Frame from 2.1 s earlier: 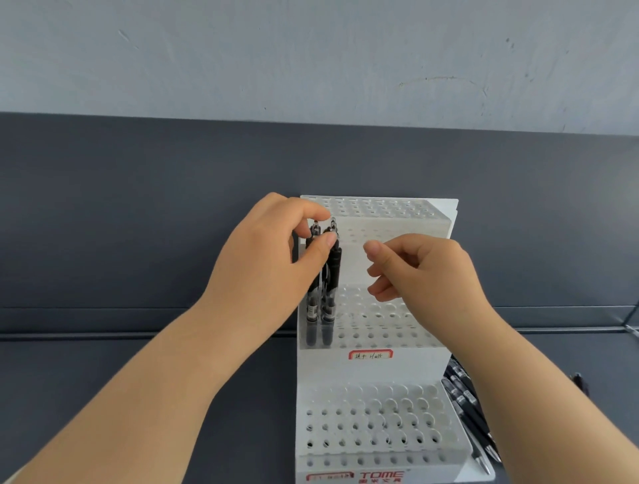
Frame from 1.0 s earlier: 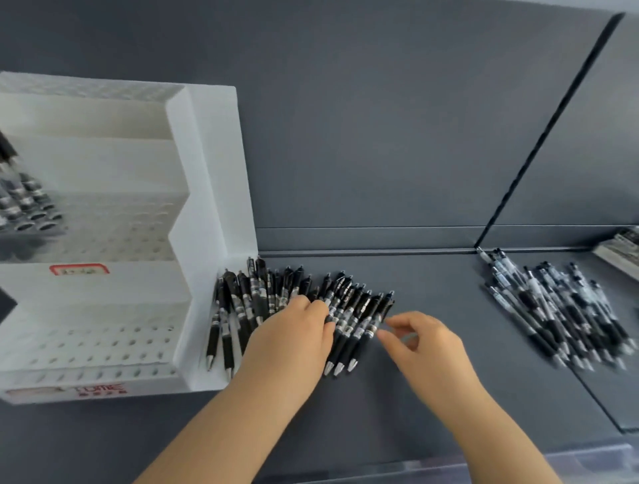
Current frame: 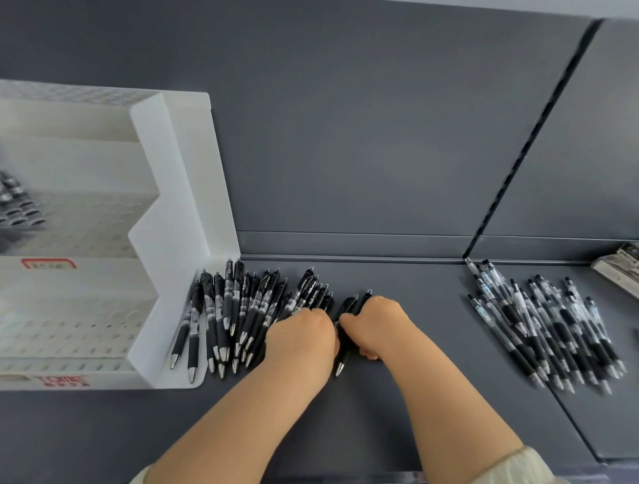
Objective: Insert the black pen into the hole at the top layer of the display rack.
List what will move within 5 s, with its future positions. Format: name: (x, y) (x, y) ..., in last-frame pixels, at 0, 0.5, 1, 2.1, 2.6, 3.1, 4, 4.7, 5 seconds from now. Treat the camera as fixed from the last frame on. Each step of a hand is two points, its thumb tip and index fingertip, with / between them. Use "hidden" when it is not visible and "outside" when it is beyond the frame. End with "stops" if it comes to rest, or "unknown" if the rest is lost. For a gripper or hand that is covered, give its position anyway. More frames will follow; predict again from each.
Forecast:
black retractable pen: (351, 334) (347, 275) (141, 142) outside outside hidden hidden hidden hidden
black retractable pen: (319, 303) (306, 268) (72, 202) outside outside outside outside outside hidden
left hand: (327, 320)/(317, 321) (301, 272)/(302, 266) (78, 208)/(63, 182) outside outside outside outside outside (93, 176)/(119, 160)
right hand: (352, 320)/(359, 340) (341, 268)/(344, 264) (119, 100)/(151, 136) outside outside outside outside (27, 121)/(21, 139) (177, 179)/(173, 197)

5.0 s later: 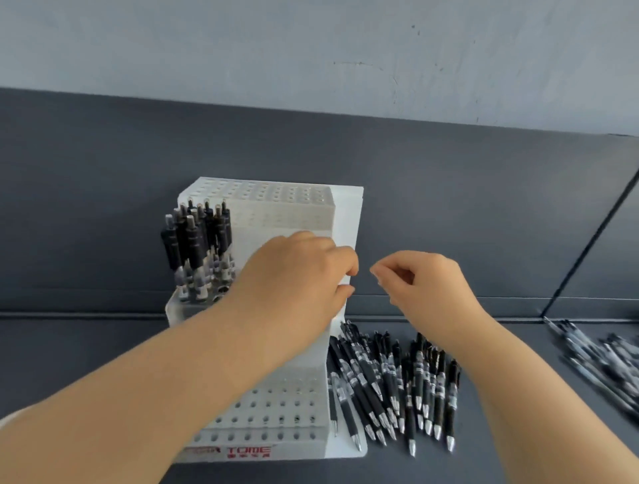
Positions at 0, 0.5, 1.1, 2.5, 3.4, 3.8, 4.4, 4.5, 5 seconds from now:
black retractable pen: (452, 401) (452, 401) (473, 413) (314, 244) (204, 251) (201, 253) hidden hidden hidden
black retractable pen: hidden hidden (421, 359) (239, 254) (156, 269) (158, 247) (201, 244) (203, 241) (208, 250)
left hand: (364, 272)/(366, 256) (439, 377)/(426, 372) (436, 351)/(413, 346) (241, 238)/(257, 218) (141, 249)/(139, 227) (148, 217)/(148, 174) (203, 195)/(215, 174) (202, 195)/(217, 174) (209, 201)/(224, 187)
right hand: (378, 264)/(372, 279) (463, 364)/(459, 370) (457, 367)/(480, 376) (335, 188)/(317, 170) (221, 203)/(205, 181) (214, 210)/(208, 195) (250, 216)/(243, 208) (254, 221)/(247, 211) (249, 238)/(244, 231)

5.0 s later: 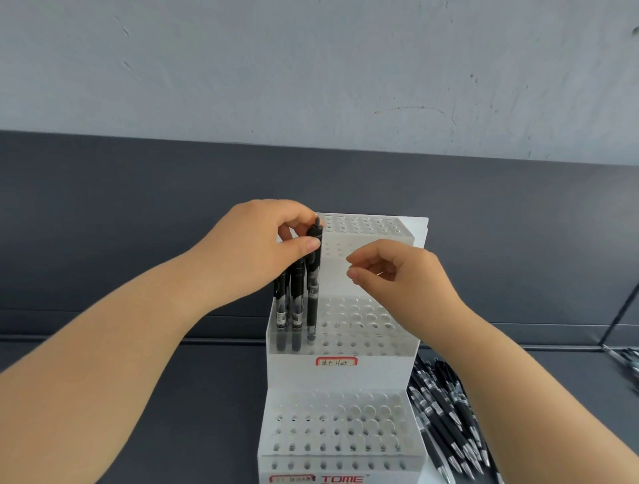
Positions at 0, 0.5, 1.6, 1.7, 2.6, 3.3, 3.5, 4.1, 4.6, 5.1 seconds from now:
black retractable pen: (313, 279) (315, 303) hidden hidden hidden hidden hidden hidden hidden hidden
black retractable pen: hidden hidden (510, 428) (516, 431) (541, 448) (478, 299) (405, 262) (335, 253) (330, 268) hidden
black retractable pen: hidden hidden hidden hidden (488, 373) (429, 336) (357, 317) (295, 307) (304, 246) (333, 229)
left hand: (321, 236)/(332, 223) (337, 245)/(346, 233) (501, 408)/(500, 400) (510, 409)/(503, 399) (512, 376)/(500, 373) (457, 324)/(462, 315) (377, 311)/(381, 297) (298, 305)/(302, 286) (308, 245)/(308, 210) (351, 198)/(349, 185)
right hand: (347, 268)/(345, 262) (356, 282)/(355, 275) (510, 382)/(517, 381) (509, 388)/(517, 381) (525, 400)/(525, 399) (491, 265)/(489, 262) (419, 225)/(417, 218) (340, 216)/(338, 208) (333, 228)/(332, 220) (332, 226)/(333, 222)

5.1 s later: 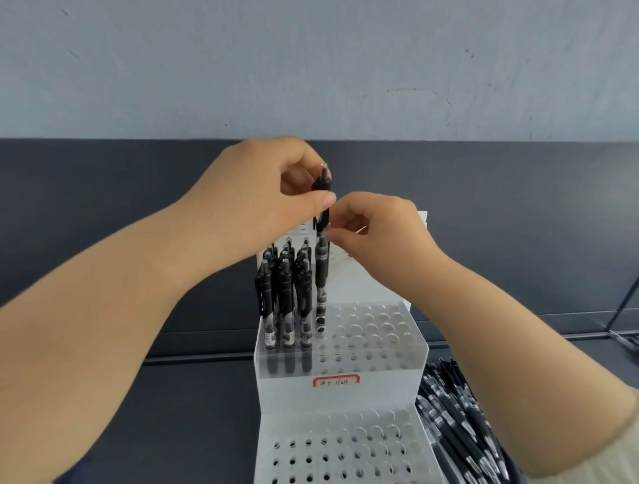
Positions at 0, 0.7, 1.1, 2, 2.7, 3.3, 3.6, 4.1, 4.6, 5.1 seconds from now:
black retractable pen: (323, 234) (321, 287) (321, 287) hidden hidden hidden hidden hidden hidden hidden
black retractable pen: hidden hidden hidden (510, 409) (510, 381) (529, 407) (527, 388) (497, 295) (354, 274) (328, 278)
black retractable pen: hidden hidden hidden hidden hidden (487, 379) (468, 368) (429, 350) (313, 352) (278, 363)
left hand: (341, 197)/(338, 182) (338, 224)/(333, 216) (361, 231)/(362, 221) (514, 421)/(504, 407) (495, 408)/(485, 403) (508, 391)/(500, 399) (508, 386)/(501, 375) (470, 353)/(477, 341) (328, 364)/(334, 351) (282, 374)/(286, 365)
right hand: (322, 229)/(323, 225) (342, 235)/(337, 227) (362, 250)/(361, 243) (509, 385)/(529, 412) (503, 388)/(529, 399) (516, 383)/(543, 398) (521, 365)/(536, 379) (494, 281)/(488, 275) (351, 260)/(352, 256) (328, 259)/(317, 248)

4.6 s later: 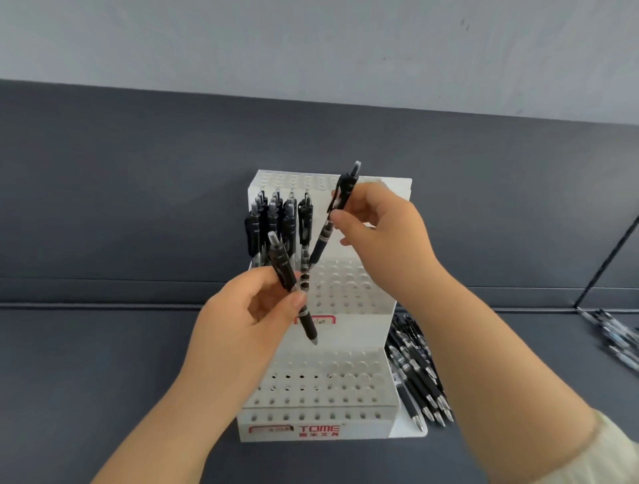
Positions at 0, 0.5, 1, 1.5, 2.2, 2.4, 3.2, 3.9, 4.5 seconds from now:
black retractable pen: (332, 218) (310, 223) (302, 246) hidden hidden hidden hidden hidden hidden
black retractable pen: (294, 287) (263, 296) (268, 271) (303, 209) (306, 256) stops
left hand: (304, 292)/(309, 279) (264, 298)/(267, 288) (268, 271)/(270, 245) (312, 195)/(307, 189) (317, 210)/(310, 202) (315, 206)/(310, 200) (456, 341)/(453, 335) (433, 349)/(416, 348) (426, 338)/(421, 352)
right hand: (331, 208)/(331, 201) (311, 207)/(302, 197) (310, 218)/(311, 201) (321, 230)/(325, 218) (327, 242)/(329, 229) (327, 244)/(328, 231) (463, 323)/(461, 320) (451, 366)/(479, 373) (452, 359)/(480, 364)

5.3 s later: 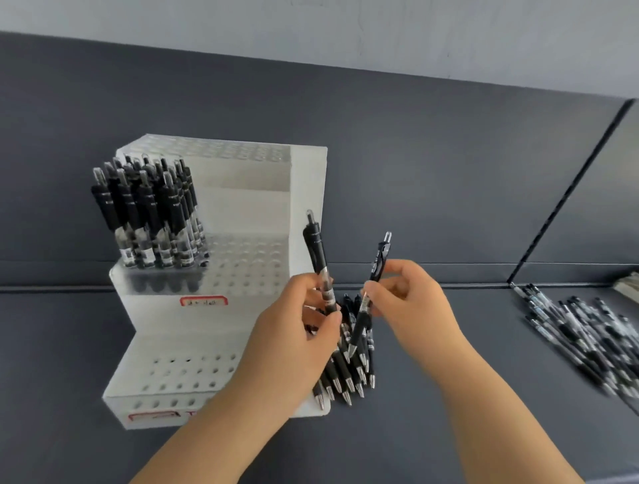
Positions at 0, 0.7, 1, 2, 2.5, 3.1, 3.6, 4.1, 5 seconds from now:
black retractable pen: (368, 295) (159, 173) (164, 179) hidden hidden hidden hidden hidden hidden
black retractable pen: (326, 279) (136, 298) (113, 307) (106, 185) (186, 190) hidden hidden hidden hidden
left hand: (341, 308)/(338, 277) (155, 305)/(156, 291) (138, 316)/(118, 287) (119, 139)/(123, 116) (201, 144)/(196, 127) (246, 177)/(255, 171) (340, 335)/(349, 330) (342, 342)/(330, 341) (312, 353)/(312, 349)
right hand: (366, 280)/(371, 267) (223, 157)/(222, 160) (214, 161)/(217, 167) (218, 185)/(218, 179) (257, 210)/(257, 194) (292, 238)/(292, 225) (372, 328)/(376, 338) (365, 349)/(389, 350) (361, 333)/(378, 328)

